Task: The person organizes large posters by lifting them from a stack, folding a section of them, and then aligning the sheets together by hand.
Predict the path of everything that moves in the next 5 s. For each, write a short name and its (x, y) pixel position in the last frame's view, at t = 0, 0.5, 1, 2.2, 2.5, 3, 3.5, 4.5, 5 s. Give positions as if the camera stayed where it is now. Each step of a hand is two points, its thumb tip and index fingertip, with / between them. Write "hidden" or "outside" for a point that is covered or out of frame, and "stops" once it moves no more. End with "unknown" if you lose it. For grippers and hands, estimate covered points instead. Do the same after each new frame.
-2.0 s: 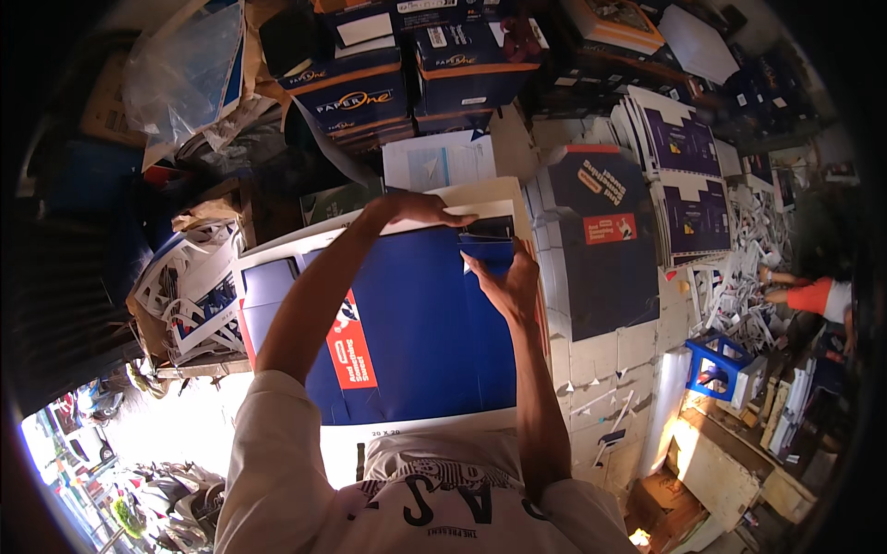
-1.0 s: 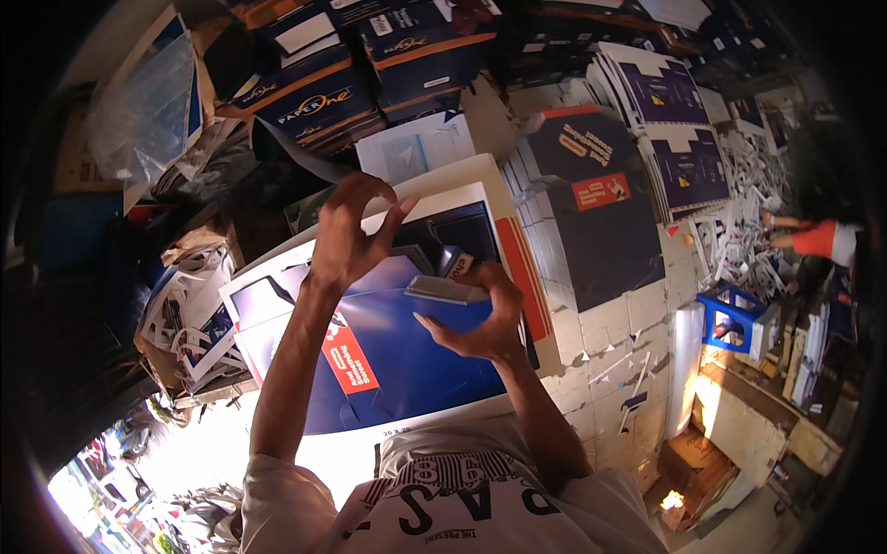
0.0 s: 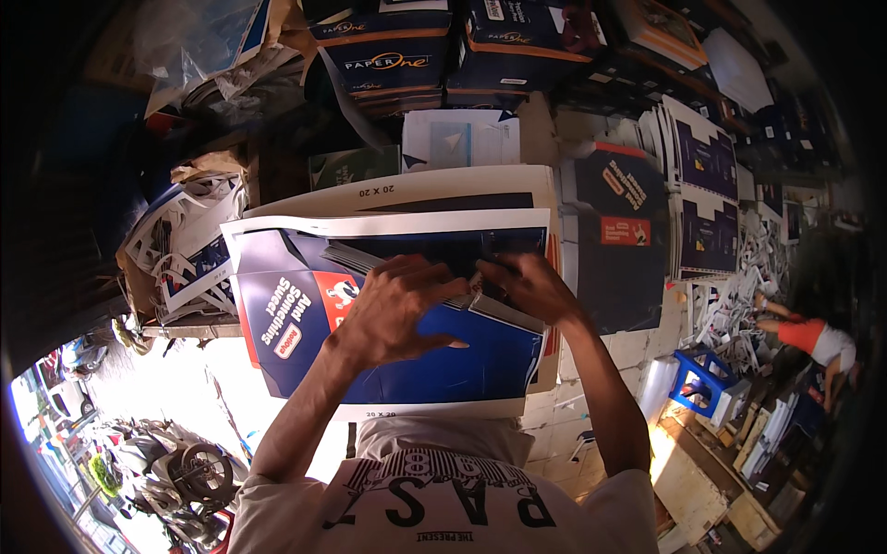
bundle of blue printed die-cut poster sheets: (388, 325) (385, 324) (368, 319) (341, 327) (340, 331) (335, 323) (348, 313) (343, 319) (353, 316)
left hand: (460, 338)/(465, 288) (460, 317)/(464, 275) (471, 293)/(476, 242) (351, 294)/(295, 245) (345, 301)/(311, 269) (343, 302)/(310, 270) (359, 270)/(334, 230) (340, 267)/(329, 249) (328, 247)/(325, 263)
right hand: (477, 272)/(481, 277) (492, 257)/(499, 258) (367, 212)/(425, 213) (383, 281)/(389, 266) (383, 281)/(391, 258) (377, 293)/(416, 272) (392, 213)/(426, 225) (313, 247)/(339, 235) (332, 223)/(365, 225)

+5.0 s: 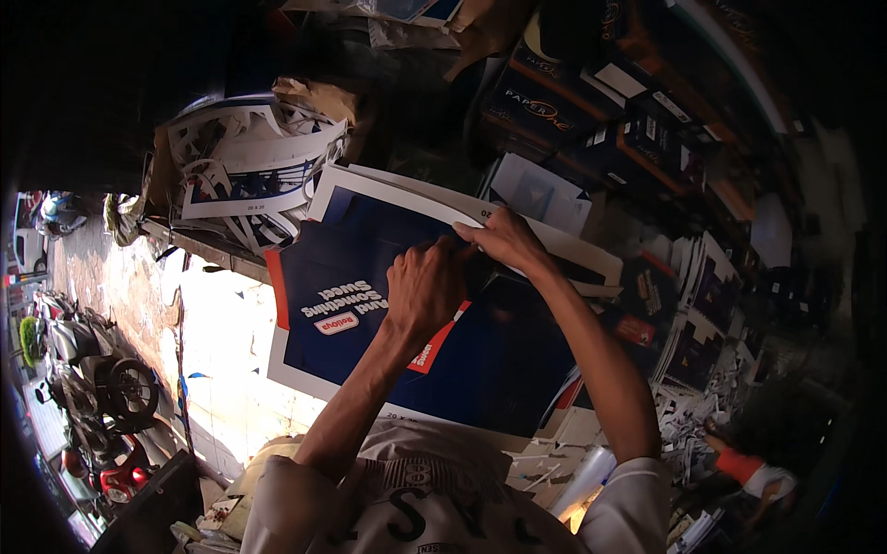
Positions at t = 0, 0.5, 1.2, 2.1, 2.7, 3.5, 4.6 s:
left hand: (464, 252)/(448, 263) (457, 251)/(440, 263) (451, 258)/(449, 249) (450, 300)/(466, 283) (441, 296)/(446, 243) (446, 285)/(445, 270) (436, 278)/(452, 269)
right hand: (455, 228)/(477, 243) (468, 237)/(482, 245) (466, 259)/(481, 269) (433, 254)/(462, 267) (472, 258)/(472, 247) (458, 245)/(487, 255) (461, 244)/(488, 225)

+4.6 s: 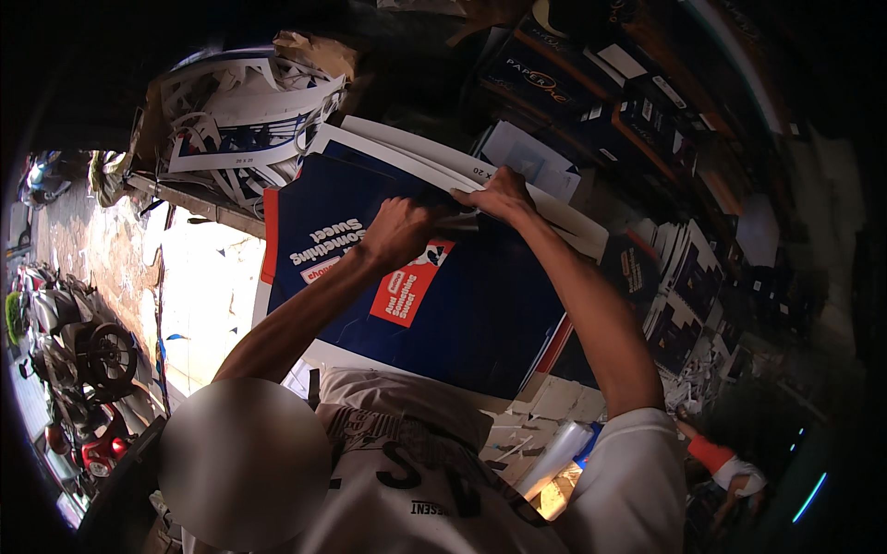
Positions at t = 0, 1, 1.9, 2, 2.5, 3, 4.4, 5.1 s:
bundle of blue printed die-cut poster sheets: (427, 277) (413, 287) (367, 336) (368, 336) (360, 333) (377, 318) (359, 345) (353, 331)
left hand: (422, 229)/(439, 221) (417, 268)/(436, 252) (394, 374)/(411, 347) (394, 372)/(412, 347) (390, 387)/(398, 365) (393, 361)/(412, 341) (383, 401)/(392, 384) (391, 388)/(403, 371)
right hand: (449, 198)/(476, 183) (471, 236)/(433, 206) (431, 334)/(473, 329) (433, 332)/(473, 330) (427, 338)/(470, 341) (436, 335)/(440, 330) (446, 374)/(461, 361) (460, 389)/(451, 369)

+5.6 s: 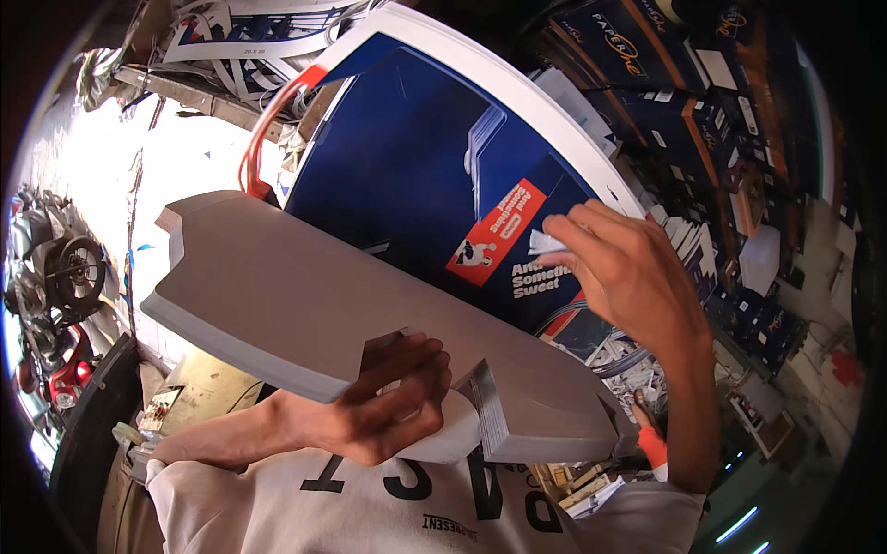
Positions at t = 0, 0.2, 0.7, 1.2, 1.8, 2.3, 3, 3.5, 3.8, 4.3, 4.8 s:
bundle of blue printed die-cut poster sheets: (395, 325) (383, 331) (398, 333) (463, 282) (533, 291) (622, 233) hidden (479, 151) (441, 293) (500, 409) (424, 390)
left hand: (411, 376)/(423, 381) (406, 385)/(414, 396) (402, 392)/(414, 396) (460, 330)/(473, 295) (591, 323)/(613, 280) unknown
right hand: (569, 258)/(561, 226) (544, 234)/(538, 207) (609, 249)/(611, 205) (648, 383)/(629, 333) (604, 354)/(601, 342) (500, 374)/(523, 289) (808, 322)/(794, 314) (725, 423)/(762, 415) (620, 388)/(676, 376) (668, 409)/(705, 399) (504, 451)/(604, 405)

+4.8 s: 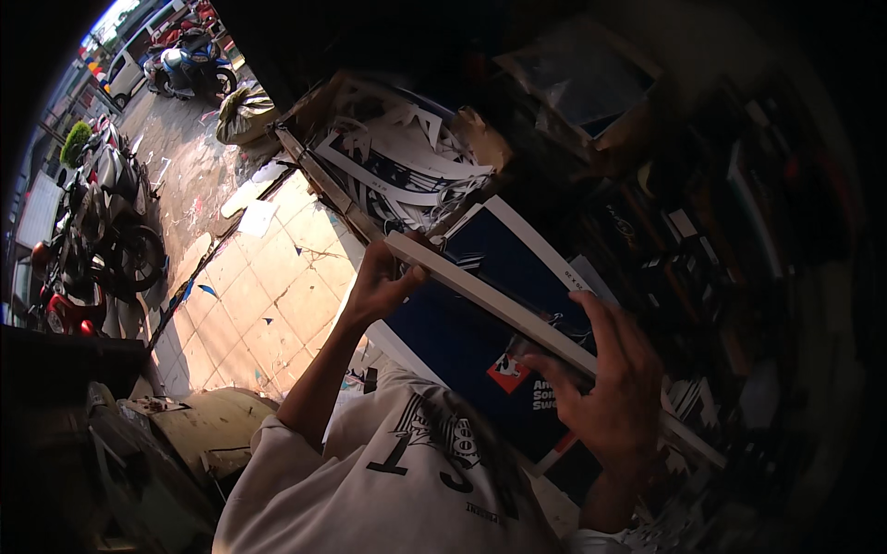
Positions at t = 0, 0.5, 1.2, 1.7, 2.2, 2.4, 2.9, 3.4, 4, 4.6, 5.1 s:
bundle of blue printed die-cut poster sheets: (506, 325) (520, 296) (530, 343) (593, 389) (596, 361) (577, 346) (612, 370) (598, 375) (587, 351) (572, 347) (581, 361)
left hand: (431, 272)/(432, 265) (424, 231)/(450, 249) (373, 235)/(398, 243) (379, 212)/(379, 192) (368, 115)/(380, 97) (610, 229)/(617, 113) (652, 422)/(619, 377) (634, 407)/(632, 363) (632, 387)/(616, 344) (646, 366)/(624, 322) (629, 399)/(602, 354)
right hand: (545, 354)/(588, 312) (504, 260)/(535, 277) (548, 368)/(588, 310) (680, 485)/(713, 453) (638, 439)/(646, 432) (639, 446)/(643, 430) (648, 435)/(662, 444) (608, 428)/(638, 431) (602, 437)/(621, 454) (604, 402)/(607, 407) (575, 424)/(618, 392)

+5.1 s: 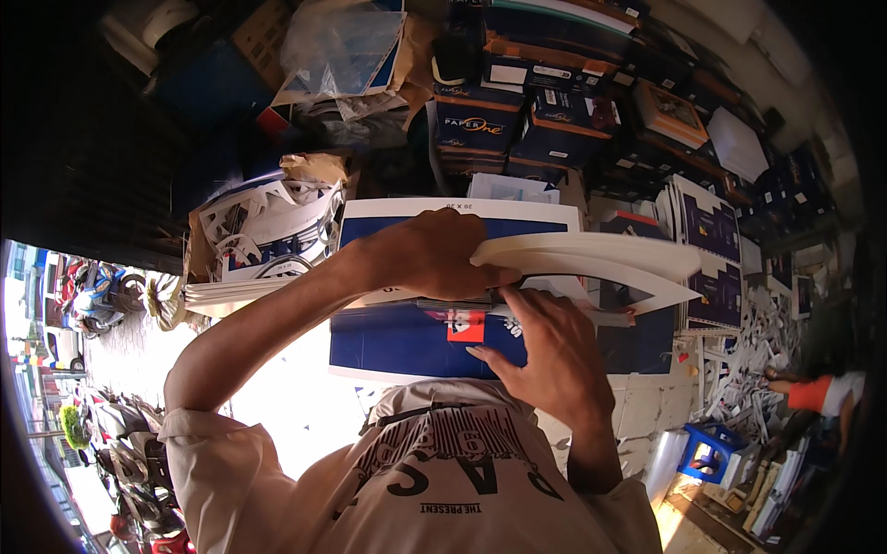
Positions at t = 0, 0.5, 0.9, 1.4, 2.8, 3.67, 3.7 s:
bundle of blue printed die-cut poster sheets: (437, 288) (431, 294) (430, 299) (414, 284) (416, 294) (413, 293) (405, 292)
left hand: (515, 281)/(469, 259) (513, 267)/(476, 233) (507, 273)/(478, 243) (499, 258)/(462, 242) (472, 270)/(439, 231) (463, 271)/(424, 212) (463, 268)/(425, 211)
right hand: (487, 343)/(504, 282) (459, 331)/(505, 275) (455, 337)/(495, 290) (453, 322)/(487, 291) (440, 304)/(475, 278) (428, 295)/(453, 276) (427, 296)/(453, 277)

